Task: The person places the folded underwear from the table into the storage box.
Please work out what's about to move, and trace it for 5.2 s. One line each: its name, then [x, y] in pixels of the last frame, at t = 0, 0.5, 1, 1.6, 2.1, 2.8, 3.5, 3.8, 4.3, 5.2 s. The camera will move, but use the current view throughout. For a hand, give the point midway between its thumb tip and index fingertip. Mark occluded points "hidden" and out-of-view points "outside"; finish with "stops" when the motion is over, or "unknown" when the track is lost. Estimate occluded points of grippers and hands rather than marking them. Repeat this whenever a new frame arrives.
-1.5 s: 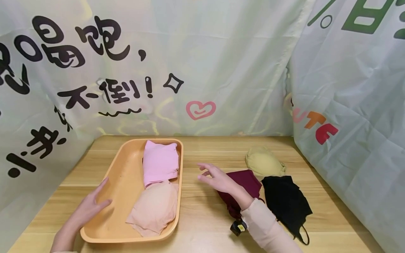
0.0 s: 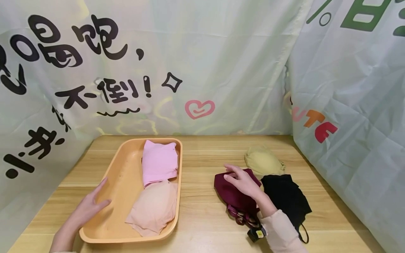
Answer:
burgundy folded bra: [236, 190] [236, 190] [236, 189] [233, 194] [228, 201] [218, 201] [213, 193] [211, 187] [202, 182] [172, 174]
right hand: [227, 172] [237, 174] [239, 181] [238, 184] [238, 192] [234, 195] [228, 185] [228, 178] [221, 173] [195, 167]

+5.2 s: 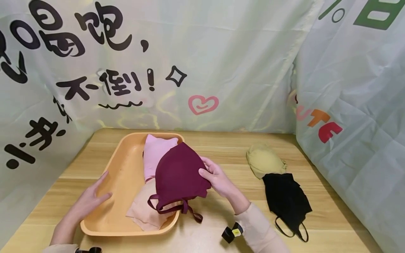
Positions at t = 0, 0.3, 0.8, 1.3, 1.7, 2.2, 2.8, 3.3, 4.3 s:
burgundy folded bra: [180, 173] [169, 168] [152, 168] [152, 179] [153, 189] [156, 192] stops
right hand: [198, 164] [189, 159] [174, 160] [170, 172] [167, 176] [166, 181] [165, 183] [165, 183] [185, 186]

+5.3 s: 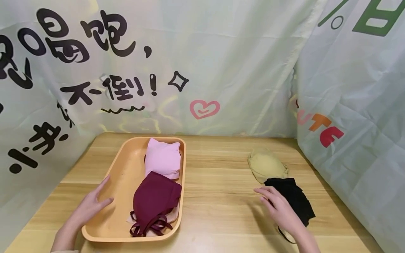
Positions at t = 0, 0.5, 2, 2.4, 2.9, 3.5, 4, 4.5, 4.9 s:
black folded bra: [291, 201] [291, 201] [286, 202] [284, 200] [280, 205] [274, 205] [264, 199] [246, 191] [238, 182]
right hand: [260, 196] [289, 204] [297, 195] [294, 193] [289, 193] [282, 192] [273, 189] [258, 182] [252, 174]

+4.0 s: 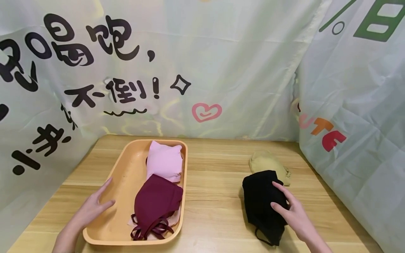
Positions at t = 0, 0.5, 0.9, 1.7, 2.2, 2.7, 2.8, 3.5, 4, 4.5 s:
black folded bra: [266, 202] [248, 194] [240, 185] [210, 178] [196, 181] [182, 184] [180, 186] [172, 197] [171, 204] [168, 206]
right hand: [275, 193] [260, 186] [254, 177] [225, 169] [211, 172] [196, 175] [194, 175] [183, 185] [183, 189] [179, 191]

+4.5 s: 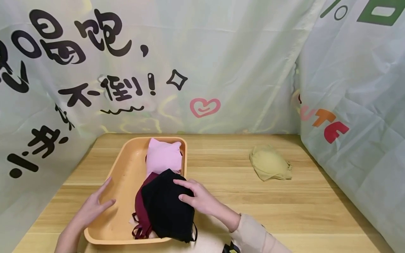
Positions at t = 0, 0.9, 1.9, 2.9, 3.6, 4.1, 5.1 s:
black folded bra: [168, 204] [154, 205] stops
right hand: [178, 190] [168, 191] [179, 190] [205, 177] [217, 175] [223, 176] [243, 168]

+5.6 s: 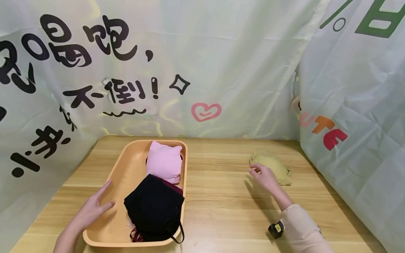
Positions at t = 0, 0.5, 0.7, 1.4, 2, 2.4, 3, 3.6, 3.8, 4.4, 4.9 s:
yellow-green folded bra: [271, 167] [271, 167] [271, 167] [271, 167] [271, 167] [269, 168] [268, 168] [266, 168] [263, 166] [255, 160] [248, 158]
right hand: [254, 169] [261, 170] [265, 171] [275, 169] [285, 161] [281, 163] [280, 166] [278, 164] [275, 163] [267, 157] [261, 155]

